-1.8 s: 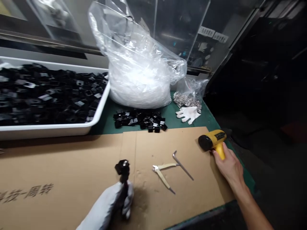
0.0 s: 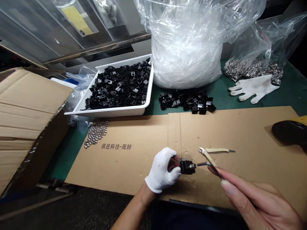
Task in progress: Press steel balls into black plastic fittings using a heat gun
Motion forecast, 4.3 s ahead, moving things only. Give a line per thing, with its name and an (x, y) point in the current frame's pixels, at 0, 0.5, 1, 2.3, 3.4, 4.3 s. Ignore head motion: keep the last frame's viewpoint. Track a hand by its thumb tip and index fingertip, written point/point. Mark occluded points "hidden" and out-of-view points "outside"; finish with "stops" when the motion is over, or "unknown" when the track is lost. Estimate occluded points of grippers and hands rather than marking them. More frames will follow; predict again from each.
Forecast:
L-shaped metal hex key: (214, 169) (212, 171) (210, 173) (204, 159) (189, 153) (191, 154)
black plastic fitting: (188, 167) (190, 169) (192, 166) (185, 155) (174, 147) (178, 149)
small steel ball insert: (192, 166) (195, 168) (198, 166) (192, 154) (180, 146) (183, 148)
left hand: (181, 166)/(175, 162) (183, 167)/(177, 162) (185, 167)/(178, 164) (184, 164)/(184, 171) (178, 159)/(181, 166) (179, 161)/(183, 165)
right hand: (226, 187)/(221, 170) (224, 188)/(213, 171) (214, 185)/(207, 186) (209, 173)/(199, 170) (191, 162)/(183, 162) (193, 163)/(185, 166)

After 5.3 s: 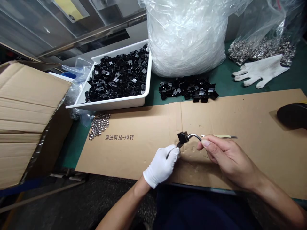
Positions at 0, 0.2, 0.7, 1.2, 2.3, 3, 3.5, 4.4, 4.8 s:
L-shaped metal hex key: (199, 138) (198, 137) (192, 135) (165, 127) (98, 141) (93, 151) (94, 150) (96, 142) (95, 142)
red-handled pliers: (175, 150) (177, 150) (177, 157) (153, 152) (121, 165) (114, 170) (116, 168) stops
black plastic fitting: (183, 137) (182, 137) (178, 137) (149, 135) (116, 161) (110, 167) (112, 165) stops
small steel ball insert: (189, 137) (188, 137) (182, 136) (155, 128) (91, 151) hidden hidden hidden hidden
left hand: (178, 148)/(174, 161) (179, 148)/(176, 165) (175, 149)/(180, 169) (148, 145)/(161, 158) (109, 172)/(133, 161) (101, 178)/(129, 166) (104, 175)/(129, 164) (107, 174)/(129, 161) (105, 174)/(128, 163)
right hand: (205, 141)/(199, 151) (203, 139)/(199, 151) (195, 136)/(193, 150) (165, 128)/(168, 136) (94, 143)/(102, 141) (98, 156)/(102, 150) (100, 153)/(103, 147) (96, 145)/(103, 142) (94, 144)/(101, 140)

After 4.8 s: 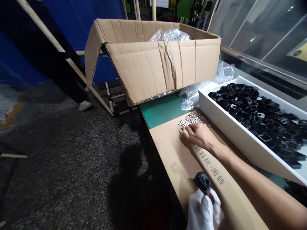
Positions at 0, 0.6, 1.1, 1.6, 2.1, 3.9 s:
L-shaped metal hex key: (185, 128) (190, 130) (190, 134) (190, 133) (192, 136) outside
red-handled pliers: (210, 195) (193, 158) (179, 121) (183, 121) (188, 122) (299, 226)
black plastic fitting: (202, 181) (187, 140) (179, 108) (183, 108) (191, 111) hidden
left hand: (206, 194)/(220, 207) (186, 150)/(200, 167) (179, 120)/(182, 132) (183, 120)/(185, 132) (189, 123)/(188, 135) (290, 222)/(280, 206)
right hand: (184, 129)/(189, 133) (188, 128)/(192, 132) (190, 132)/(192, 137) (189, 132)/(190, 136) (191, 135)/(192, 140) unknown

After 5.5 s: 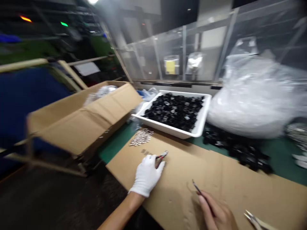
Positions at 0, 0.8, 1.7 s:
red-handled pliers: (160, 159) (233, 161) (230, 163)
left hand: (162, 163)/(159, 161) (233, 167)/(225, 162) (233, 168)/(229, 168)

